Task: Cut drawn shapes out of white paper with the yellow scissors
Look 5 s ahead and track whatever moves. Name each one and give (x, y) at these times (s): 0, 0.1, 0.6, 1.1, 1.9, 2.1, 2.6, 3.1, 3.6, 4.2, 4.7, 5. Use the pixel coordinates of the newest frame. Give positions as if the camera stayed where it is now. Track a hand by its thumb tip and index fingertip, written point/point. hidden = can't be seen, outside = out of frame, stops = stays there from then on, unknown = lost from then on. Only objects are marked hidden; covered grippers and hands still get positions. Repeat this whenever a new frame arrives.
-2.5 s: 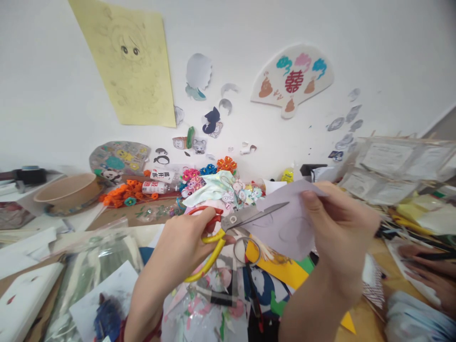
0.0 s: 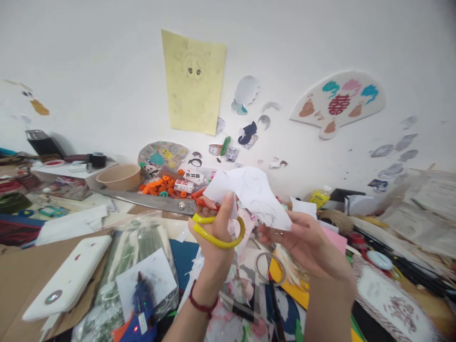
yellow and red handled scissors: (182, 206) (181, 206) (176, 209) (198, 198) (189, 194) (199, 187) (241, 205) (240, 211) (248, 212) (248, 216) stops
white paper with pencil drawings: (249, 197) (249, 197) (255, 192) (248, 191) (257, 184) (254, 186) (308, 183) (327, 184) (304, 186) (308, 188) stops
left hand: (229, 196)/(216, 208) (228, 195)/(216, 209) (229, 195)/(214, 212) (233, 193)/(220, 206) (232, 196)/(214, 204) (230, 192)/(217, 199) (241, 226)/(233, 207) (241, 228)/(231, 216) (246, 232)/(238, 217) (249, 238)/(238, 220) (241, 235)/(237, 223) (244, 235)/(238, 222)
right hand: (286, 225)/(266, 220) (281, 227)/(266, 222) (272, 226)/(266, 227) (267, 205)/(257, 207) (268, 198)/(262, 192) (269, 197)/(264, 193) (327, 194)/(322, 194) (340, 198)/(335, 196) (318, 203)/(318, 202) (321, 205)/(326, 207) (317, 206)/(325, 202) (317, 206)/(325, 203)

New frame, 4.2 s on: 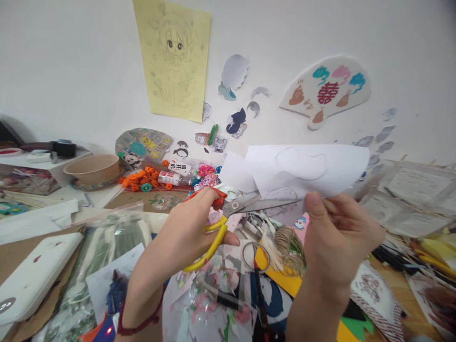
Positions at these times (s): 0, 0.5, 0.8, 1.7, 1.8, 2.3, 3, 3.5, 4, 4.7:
left hand: (232, 229)/(220, 211) (223, 227)/(219, 214) (226, 227)/(220, 214) (226, 226)/(225, 211) (226, 226)/(225, 211) (224, 227)/(219, 215) (222, 224)/(216, 216) stops
right hand: (305, 193)/(310, 194) (301, 194)/(309, 189) (302, 194)/(310, 190) (302, 196)/(308, 195) (302, 195)/(308, 194) (303, 195)/(308, 193) (306, 195)/(304, 202) (307, 196)/(307, 195) (305, 196)/(301, 213) (302, 196)/(304, 195)

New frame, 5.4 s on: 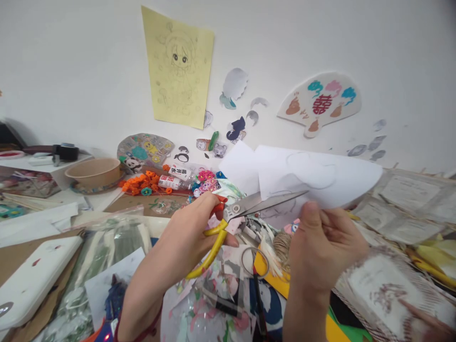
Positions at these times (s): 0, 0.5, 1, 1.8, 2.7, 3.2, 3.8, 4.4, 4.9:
yellow and red handled scissors: (232, 211) (228, 215) (231, 217) (232, 219) (232, 221) (233, 222) (233, 221) (205, 201) (216, 188)
white paper with pencil drawings: (298, 181) (306, 183) (304, 185) (306, 187) (306, 188) (306, 189) (309, 188) (299, 187) (275, 186)
left hand: (221, 229)/(215, 220) (222, 236)/(214, 219) (226, 237)/(218, 220) (219, 235)/(220, 223) (220, 236)/(220, 223) (224, 240)/(221, 225) (225, 237)/(216, 226) (211, 218)/(201, 217) (240, 199)/(220, 202)
right hand: (299, 202)/(308, 197) (309, 202)/(317, 196) (307, 205)/(322, 198) (310, 206)/(321, 201) (311, 208)/(322, 205) (314, 209)/(325, 205) (316, 207)/(328, 202) (314, 199)/(316, 191) (294, 198)/(294, 190)

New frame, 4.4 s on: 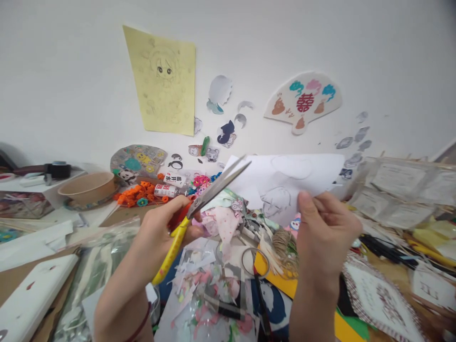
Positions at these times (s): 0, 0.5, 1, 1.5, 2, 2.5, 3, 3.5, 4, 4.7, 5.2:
yellow and red handled scissors: (195, 206) (206, 193) (208, 199) (226, 195) (221, 213) (225, 209) (212, 220) (217, 200) (206, 196) (203, 196) (196, 192)
white paper with pencil drawings: (284, 184) (260, 185) (260, 186) (274, 182) (301, 174) (278, 177) (278, 178) (266, 183) (257, 187) (253, 189) (259, 190)
left hand: (202, 222)/(193, 223) (229, 201)/(211, 206) (223, 200)/(208, 210) (232, 204)/(219, 209) (220, 226)/(211, 218) (226, 224)/(211, 218) (213, 235)/(202, 227) (239, 214)/(229, 213) (232, 207)/(217, 205) (230, 206)/(213, 206) (228, 205)/(210, 206)
right hand: (298, 194)/(300, 187) (279, 195)/(279, 188) (279, 196)/(279, 186) (288, 189)/(289, 181) (307, 188)/(306, 184) (289, 192)/(290, 187) (295, 191)/(298, 184) (278, 195)/(278, 193) (268, 201)/(269, 193) (263, 201)/(267, 192) (278, 197)/(279, 186)

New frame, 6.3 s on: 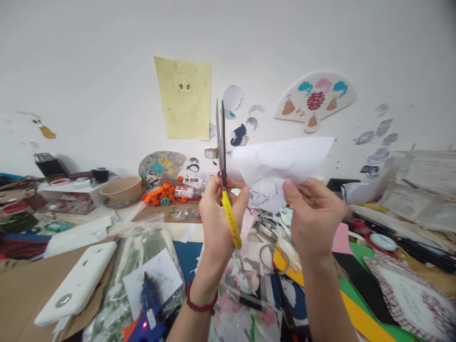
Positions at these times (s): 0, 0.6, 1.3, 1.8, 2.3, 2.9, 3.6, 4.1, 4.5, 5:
yellow and red handled scissors: (223, 176) (221, 179) (216, 174) (216, 181) (220, 185) (222, 185) (229, 199) (237, 200) stops
white paper with pencil drawings: (276, 171) (268, 174) (284, 168) (278, 172) (272, 172) (275, 171) (312, 160) (287, 168) stops
left hand: (250, 188)/(236, 189) (253, 187)/(240, 189) (238, 188)/(224, 188) (229, 193)/(216, 198) (230, 200)/(220, 197) (231, 198)/(221, 199) (233, 217)/(218, 210) (239, 219)/(227, 207) (242, 216)/(227, 206) (246, 217)/(227, 207)
right hand: (284, 182)/(286, 175) (282, 180)/(279, 171) (301, 177)/(300, 170) (295, 179)/(295, 172) (290, 179)/(288, 173) (291, 179)/(290, 172) (320, 173)/(320, 172) (302, 178)/(303, 173) (297, 181)/(299, 176) (298, 181)/(300, 177)

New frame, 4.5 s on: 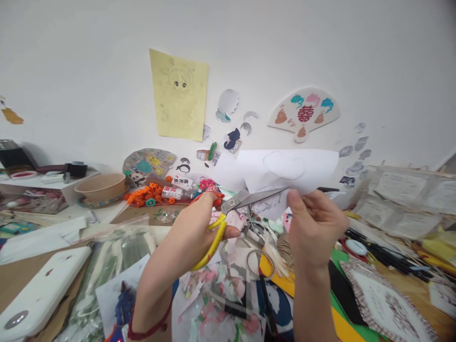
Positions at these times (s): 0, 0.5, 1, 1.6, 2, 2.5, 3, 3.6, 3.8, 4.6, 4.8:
yellow and red handled scissors: (229, 205) (229, 206) (229, 206) (230, 205) (230, 206) (231, 206) (230, 207) (233, 199) (234, 195) (236, 191) (237, 191)
white paper with pencil drawings: (276, 177) (278, 178) (277, 177) (278, 177) (279, 176) (279, 177) (278, 177) (280, 174) (283, 171) (278, 167) (276, 166)
left hand: (233, 224)/(219, 212) (237, 225)/(218, 213) (236, 224)/(217, 215) (233, 222)/(217, 215) (234, 222)/(218, 214) (233, 222)/(215, 217) (233, 221)/(214, 219) (234, 214)/(221, 211) (233, 211)/(222, 201) (240, 204)/(226, 201) (241, 204)/(227, 202)
right hand: (289, 191)/(291, 186) (290, 192)/(292, 188) (290, 192)/(292, 189) (291, 192)/(292, 189) (290, 193)/(292, 190) (291, 192)/(293, 189) (291, 192)/(293, 188) (291, 191)/(293, 179) (286, 192)/(289, 181) (261, 192)/(259, 196) (260, 191)/(256, 195)

